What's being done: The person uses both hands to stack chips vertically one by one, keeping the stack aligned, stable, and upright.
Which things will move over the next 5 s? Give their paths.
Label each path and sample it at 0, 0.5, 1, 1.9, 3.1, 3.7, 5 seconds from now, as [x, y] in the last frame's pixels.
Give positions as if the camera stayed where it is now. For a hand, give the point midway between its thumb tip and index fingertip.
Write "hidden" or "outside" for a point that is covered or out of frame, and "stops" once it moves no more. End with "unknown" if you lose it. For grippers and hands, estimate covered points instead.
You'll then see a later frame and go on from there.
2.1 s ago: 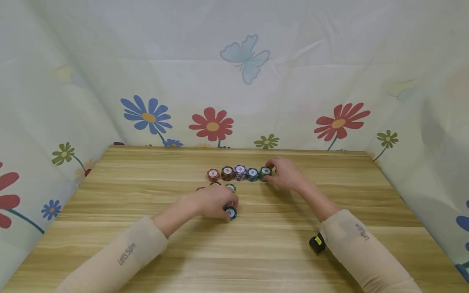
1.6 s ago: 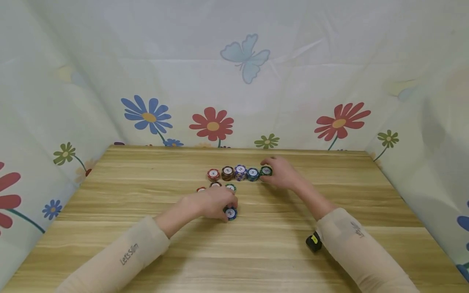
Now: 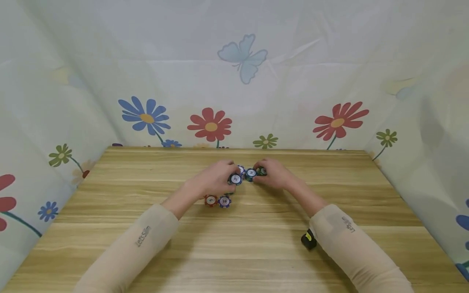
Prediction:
blue poker chip: [235, 179] [242, 173] [246, 171] [250, 171] stops
left hand: [241, 179] [247, 174] [250, 173] [251, 172] [252, 173] [245, 171] [228, 203]
right hand: [257, 173] [257, 173] [257, 173] [256, 173] [258, 173] [257, 171] [245, 171]

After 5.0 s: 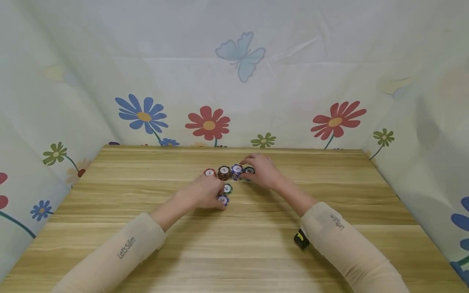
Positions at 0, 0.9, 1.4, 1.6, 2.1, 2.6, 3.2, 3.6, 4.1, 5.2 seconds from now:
purple poker chip: [224, 199] [224, 197] [226, 179] [227, 174] [233, 168] [236, 168] stops
left hand: [226, 202] [227, 198] [229, 182] [230, 176] [238, 171] [239, 167] [239, 169] [240, 170] [236, 175] [234, 194]
right hand: [243, 170] [242, 170] [242, 170] [242, 170] [243, 170] [243, 170] [244, 171] [244, 172] [253, 168] [268, 170]

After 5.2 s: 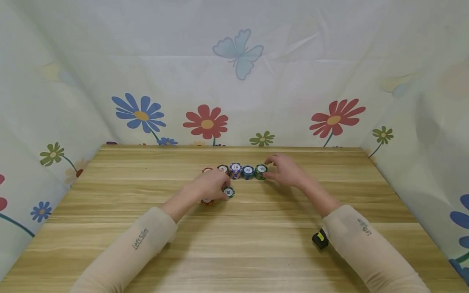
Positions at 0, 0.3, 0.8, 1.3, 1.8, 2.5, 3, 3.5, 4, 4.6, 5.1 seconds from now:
green poker chip: [229, 192] [229, 192] [232, 193] [243, 189] [248, 178] [251, 168] [258, 169] [260, 169] stops
left hand: [233, 193] [231, 194] [233, 194] [246, 189] [250, 179] [252, 171] [258, 170] [262, 171] [259, 172] [261, 171] [262, 169]

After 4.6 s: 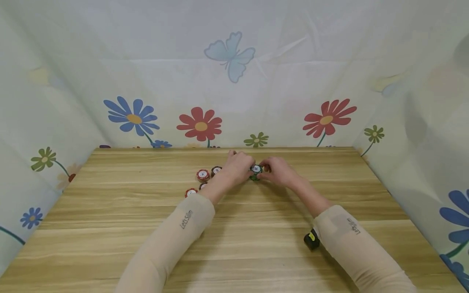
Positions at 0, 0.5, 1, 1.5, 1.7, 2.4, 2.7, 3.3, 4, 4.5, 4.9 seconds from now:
brown poker chip: hidden hidden hidden hidden hidden [210, 189] [210, 189] [211, 191] [211, 183] [211, 172] [214, 170]
left hand: [256, 172] [256, 170] [243, 170] [224, 177] [216, 181] [212, 188] [212, 188] [213, 192] [214, 185] [214, 175] [218, 171]
right hand: [262, 172] [261, 171] [254, 167] [247, 167] [243, 167] [232, 171] [228, 171] [224, 171] stops

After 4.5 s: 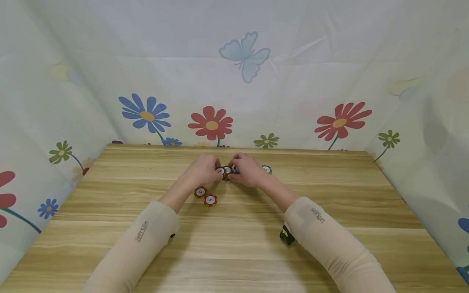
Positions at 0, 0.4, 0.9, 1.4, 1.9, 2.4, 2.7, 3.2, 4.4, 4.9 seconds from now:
red poker chip: [210, 200] [210, 200] [210, 200] [210, 200] [210, 200] [210, 200] [210, 200] [213, 202] [209, 199] [204, 179]
left hand: [223, 174] [227, 171] [225, 167] [227, 168] [228, 169] [226, 167] [218, 175] [216, 197] [212, 199] [210, 182]
right hand: [232, 171] [233, 171] [233, 171] [233, 171] [233, 171] [230, 169] [225, 171] [220, 173] stops

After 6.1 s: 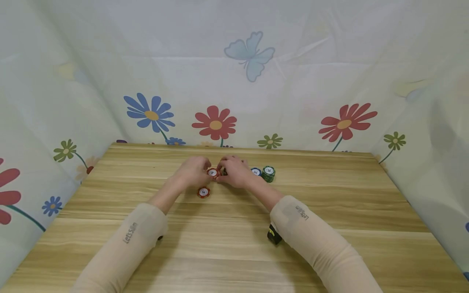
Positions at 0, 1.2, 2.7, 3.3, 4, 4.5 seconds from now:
red poker chip: [204, 192] [204, 192] [204, 192] [207, 178] [213, 172] [215, 172]
left hand: [216, 173] [217, 174] [205, 193] [210, 180] [217, 174] [219, 173]

